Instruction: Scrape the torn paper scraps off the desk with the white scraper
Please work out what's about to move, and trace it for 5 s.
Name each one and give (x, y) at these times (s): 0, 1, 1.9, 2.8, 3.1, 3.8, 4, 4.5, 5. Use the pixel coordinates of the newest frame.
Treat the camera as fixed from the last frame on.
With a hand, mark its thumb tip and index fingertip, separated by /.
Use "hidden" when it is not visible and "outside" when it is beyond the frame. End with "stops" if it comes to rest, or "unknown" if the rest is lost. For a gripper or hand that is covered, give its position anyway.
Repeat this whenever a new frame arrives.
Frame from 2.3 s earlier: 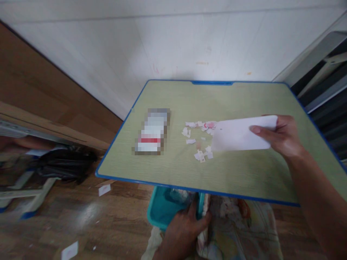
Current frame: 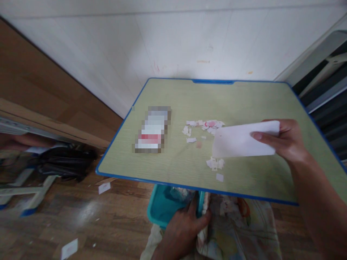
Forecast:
white plastic scraper: (246, 139) (250, 153) (248, 160) (250, 149) (248, 162) (244, 138) (240, 128) (229, 134) (222, 136)
torn paper scraps: (204, 133) (205, 130) (206, 129) (206, 129) (206, 129) (201, 128) (201, 128) (193, 128) (190, 128)
right hand: (250, 139)/(253, 139) (256, 148)/(261, 148) (256, 155)/(257, 153) (254, 143)/(256, 143) (254, 154)/(253, 151) (253, 134)/(254, 134) (250, 126)/(247, 124) (237, 131)/(235, 130) (231, 135)/(228, 132)

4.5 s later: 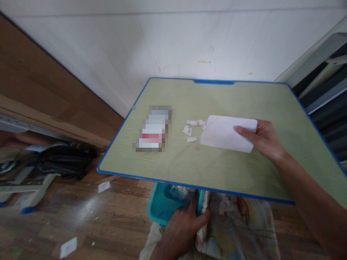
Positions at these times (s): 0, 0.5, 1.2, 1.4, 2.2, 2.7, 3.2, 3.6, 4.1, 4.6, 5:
white plastic scraper: (229, 134) (222, 136) (204, 158) (202, 162) (229, 132) (232, 131) (229, 132) (235, 136) (231, 137) (236, 143) (243, 143)
torn paper scraps: (194, 127) (191, 127) (204, 126) (206, 126) (193, 126) (197, 127) (193, 127) (200, 126) (202, 125) (205, 126) (205, 127)
right hand: (238, 131)/(235, 130) (231, 134)/(228, 132) (213, 154)/(216, 159) (211, 158)/(214, 164) (239, 129)/(236, 128) (244, 126)/(244, 127) (234, 128)/(235, 129) (240, 132)/(242, 133) (240, 135)/(240, 136) (241, 138)/(242, 138) (248, 136)/(248, 136)

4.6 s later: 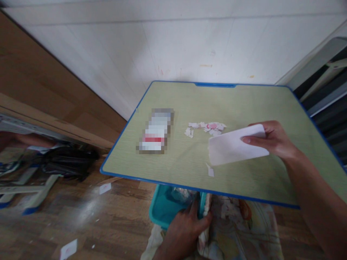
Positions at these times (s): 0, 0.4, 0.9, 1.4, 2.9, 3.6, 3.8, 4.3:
white plastic scraper: (237, 145) (245, 145) (239, 145) (237, 163) (209, 106) (243, 119) (237, 124) (222, 122)
torn paper scraps: (207, 129) (207, 129) (207, 129) (207, 128) (206, 128) (209, 143) (210, 145) (211, 145)
left hand: (190, 229)/(211, 213) (190, 230)/(211, 213) (189, 229)/(210, 213) (190, 229)/(210, 212) (194, 222)/(211, 211) (195, 224)/(210, 211) (195, 225)/(210, 211) (195, 221)/(211, 212)
right hand: (243, 140)/(244, 140) (250, 139)/(249, 139) (245, 139)/(242, 138) (245, 154)/(242, 154) (217, 105)/(213, 106) (252, 120)/(248, 117) (249, 121)/(245, 118) (232, 121)/(227, 120)

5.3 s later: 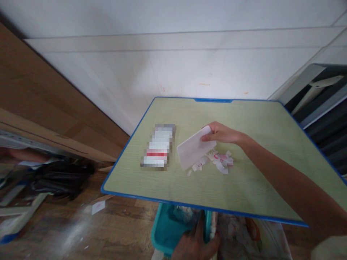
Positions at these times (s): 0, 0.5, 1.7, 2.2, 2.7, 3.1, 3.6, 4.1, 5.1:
white plastic scraper: (196, 147) (257, 149) (253, 155) (261, 155) (263, 156) (266, 157) stops
left hand: (207, 242)/(219, 232) (202, 248)/(218, 232) (200, 246)/(216, 233) (199, 247)/(215, 233) (196, 249)/(215, 232) (195, 255)/(215, 233) (195, 254)/(215, 233) (194, 255)/(215, 233) (195, 257)/(215, 234)
right hand: (204, 141)/(199, 141) (265, 147)/(265, 146) (262, 154)/(260, 153) (268, 154)/(270, 155) unknown

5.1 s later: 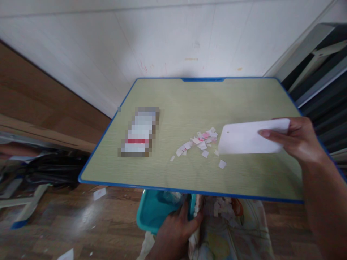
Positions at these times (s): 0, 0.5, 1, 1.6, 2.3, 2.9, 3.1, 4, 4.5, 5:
white plastic scraper: (254, 137) (260, 146) (259, 152) (259, 151) (255, 162) (256, 167) (254, 158) (257, 155) (253, 139) (243, 171)
right hand: (263, 137)/(265, 135) (269, 142)/(271, 141) (268, 147)/(270, 143) (266, 147)/(269, 146) (262, 154)/(261, 153) (263, 156)/(261, 152) (262, 152)/(261, 150) (264, 145)/(264, 142) (263, 136)/(262, 135) (256, 176)/(253, 172)

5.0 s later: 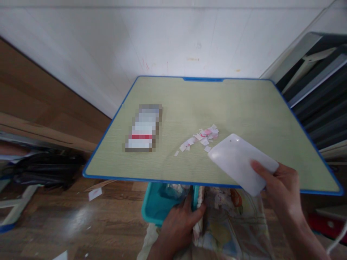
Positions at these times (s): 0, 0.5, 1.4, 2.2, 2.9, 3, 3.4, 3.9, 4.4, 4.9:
white plastic scraper: (242, 164) (203, 170) (236, 123) (234, 140) (239, 154) (240, 146) (241, 126) (235, 130) (231, 134) (233, 128)
right hand: (254, 168)/(251, 165) (215, 167)/(216, 174) (243, 115)/(243, 116) (239, 133)/(239, 135) (243, 143)/(240, 142) (244, 137)/(242, 136) (248, 122)/(249, 122) (243, 126)/(244, 126) (238, 130)/(237, 130) (241, 125)/(242, 126)

